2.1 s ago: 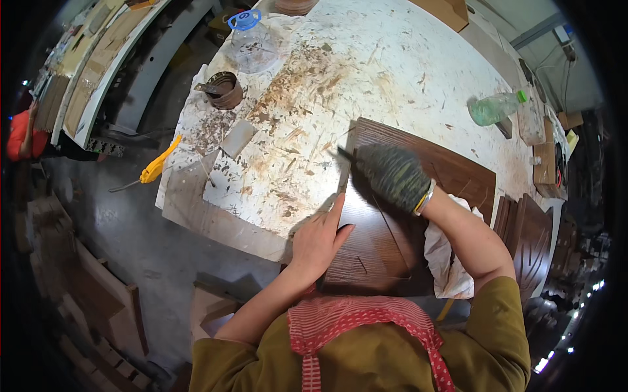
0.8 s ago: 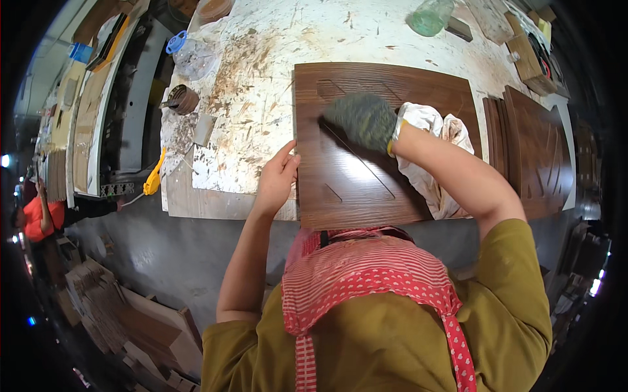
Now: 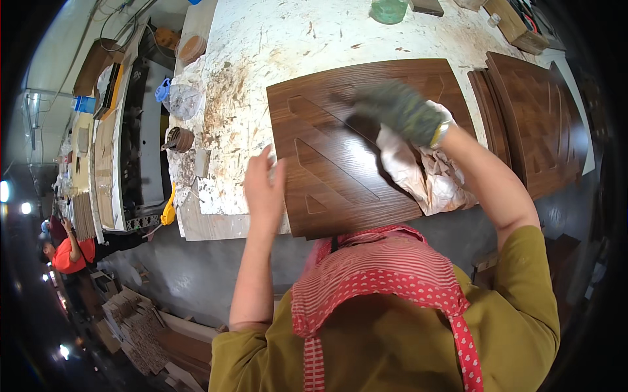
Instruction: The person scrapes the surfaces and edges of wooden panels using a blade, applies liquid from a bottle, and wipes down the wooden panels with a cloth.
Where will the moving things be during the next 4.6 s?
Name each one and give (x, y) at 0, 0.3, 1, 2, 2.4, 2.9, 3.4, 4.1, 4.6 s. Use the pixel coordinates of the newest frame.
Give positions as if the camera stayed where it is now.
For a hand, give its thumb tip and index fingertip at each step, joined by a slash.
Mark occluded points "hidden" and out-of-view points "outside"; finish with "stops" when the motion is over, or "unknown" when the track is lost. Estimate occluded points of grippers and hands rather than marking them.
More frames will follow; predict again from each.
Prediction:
dark metal scraper blade: (343, 97) (451, 54) (457, 94) (454, 94) (460, 97) (460, 94) (461, 97) (427, 0) (424, 5)
stained white cloth: (424, 162) (420, 153) (399, 181) (354, 96) (370, 104) (344, 102) (390, 155) (363, 120) (387, 121)
left hand: (281, 165)/(271, 146) (419, 167)/(418, 131) (396, 206)/(394, 173) (342, 101)/(332, 70) (327, 94)/(327, 71) (315, 104)/(320, 82) (358, 152)/(360, 124) (362, 157)/(360, 117) (377, 139)/(374, 106)
right hand: (359, 109)/(354, 96) (452, 56)/(446, 61) (458, 97)/(452, 97) (457, 95)/(453, 98) (465, 96)/(460, 97) (462, 96)/(456, 98) (463, 99)/(457, 101) (434, 8)/(434, 6) (412, 64)/(404, 54)

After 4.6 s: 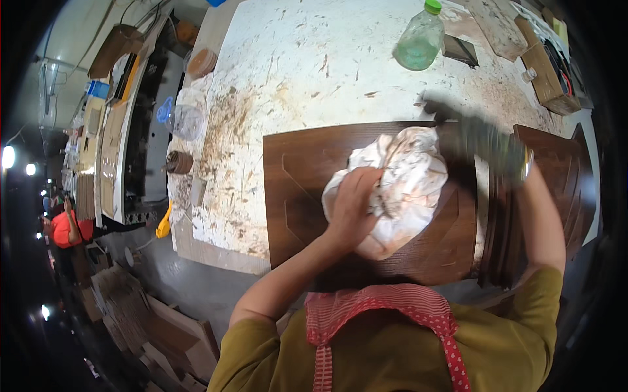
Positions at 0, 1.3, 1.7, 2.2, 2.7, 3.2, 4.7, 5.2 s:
brown grooved wooden panel: (373, 204) (384, 191) (385, 192) (384, 199) (370, 203) (368, 201) (376, 197) (369, 197)
stained white cloth: (391, 191) (416, 247) (351, 221) (346, 237) (430, 229) (438, 230) (484, 296) (451, 250)
left hand: (376, 207)/(379, 175) (290, 133)/(293, 123) (293, 133)/(296, 122) (295, 134)/(297, 122) (339, 130)/(337, 109) (349, 139)/(349, 119) (378, 164)/(381, 142) (446, 95)/(467, 85)
right hand: (434, 134)/(429, 117) (393, 265)/(390, 251) (316, 245)/(299, 231) (305, 192)/(301, 157) (411, 184)/(405, 170) (391, 192)/(385, 178) (515, 295)/(514, 280) (467, 322)/(477, 311)

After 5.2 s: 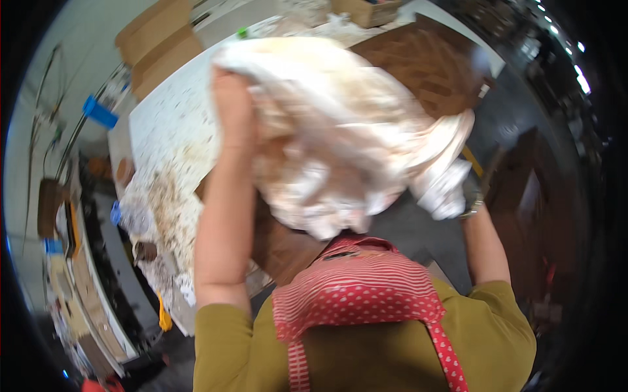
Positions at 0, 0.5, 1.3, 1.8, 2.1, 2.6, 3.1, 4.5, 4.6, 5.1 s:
stained white cloth: (334, 132) (241, 122) (300, 158) (299, 128) (336, 121) (357, 130) (352, 144) (342, 169) (342, 168) (377, 133)
green-capped plastic bottle: (242, 35) (242, 35) (242, 35) (242, 35) (242, 35) (267, 55) (301, 123) (307, 178) (305, 177) (236, 87)
left hand: (243, 65)/(254, 54) (184, 64)/(234, 30) (208, 181)/(202, 162) (284, 130)/(286, 122) (252, 94)/(236, 89) (259, 72)/(250, 63) (287, 151)/(301, 124) (287, 190)/(298, 167) (289, 192)/(298, 167) (237, 85)/(225, 79)
right hand: (428, 175)/(425, 161) (305, 196)/(286, 169) (326, 158)/(305, 141) (317, 125)/(314, 111) (345, 130)/(333, 126) (368, 133)/(355, 130) (358, 145)/(348, 127) (357, 174)/(338, 164) (359, 172)/(336, 170) (398, 128)/(383, 127)

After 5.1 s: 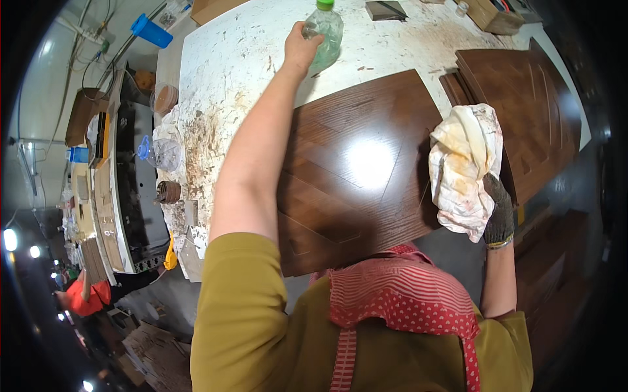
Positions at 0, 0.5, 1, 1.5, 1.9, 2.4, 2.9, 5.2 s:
stained white cloth: (464, 169) (407, 87) (389, 95) (371, 102) (412, 92) (355, 118) (399, 126) (411, 147)
left hand: (326, 37)/(312, 25) (322, 110)/(315, 92) (319, 112)/(313, 96) (319, 111)/(314, 95) (319, 109)/(314, 94) (320, 107)/(318, 93) (321, 101)/(319, 89) (313, 100)/(311, 89)
right hand: (488, 179)/(472, 164) (418, 98)/(399, 80) (383, 114)/(384, 102) (379, 136)/(372, 126) (419, 116)/(403, 99) (355, 157)/(349, 135) (402, 151)/(389, 129) (375, 153)/(380, 152)

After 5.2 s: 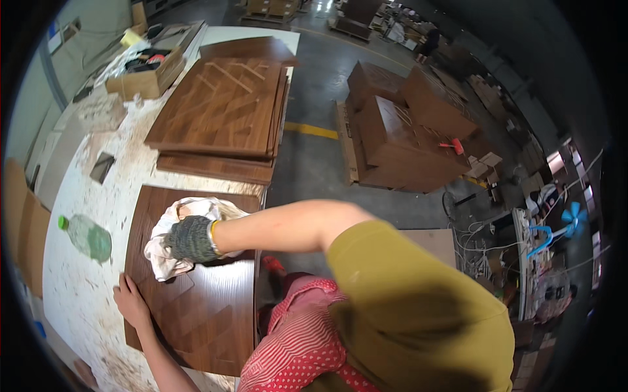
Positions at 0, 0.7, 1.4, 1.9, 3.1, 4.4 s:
stained white cloth: (188, 230) (265, 220) (321, 202) (231, 201) (259, 194) (231, 302)
left hand: (129, 279)/(122, 275) (129, 276)/(112, 268) (259, 297)/(215, 282) (262, 301)/(221, 283) (255, 265)/(221, 245) (183, 283)/(199, 275)
right hand: (179, 262)/(181, 258) (282, 206)/(261, 198) (306, 189)/(298, 197) (260, 216)/(240, 212) (277, 213)/(261, 200) (244, 312)/(212, 265)

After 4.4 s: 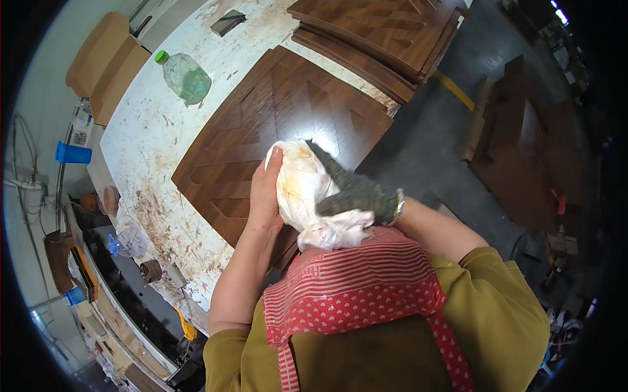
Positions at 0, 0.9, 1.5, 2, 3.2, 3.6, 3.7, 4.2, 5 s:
brown grooved wooden panel: (280, 147) (280, 147) (280, 147) (280, 147) (272, 161) (272, 161) (271, 159) (261, 164) (263, 164)
stained white cloth: (309, 191) (338, 151) (329, 160) (426, 142) (400, 115) (383, 103) (367, 85) (316, 112) (279, 142)
green-capped plastic bottle: (185, 78) (268, 118) (257, 139) (212, 49) (208, 58) stops
left hand: (272, 149)/(293, 150) (250, 144)/(273, 115) (247, 156)/(270, 134) (213, 58)/(203, 50) (324, 155)/(315, 126) (249, 142)/(236, 122) (251, 141)/(237, 122) (252, 140)/(238, 121) (244, 144)/(235, 125)
right hand: (317, 208)/(313, 147) (343, 155)/(336, 123) (334, 170)/(326, 129) (444, 138)/(432, 116) (400, 131)/(391, 103) (386, 127)/(371, 100) (377, 96)/(355, 76) (305, 102)/(289, 96) (291, 150)/(274, 153)

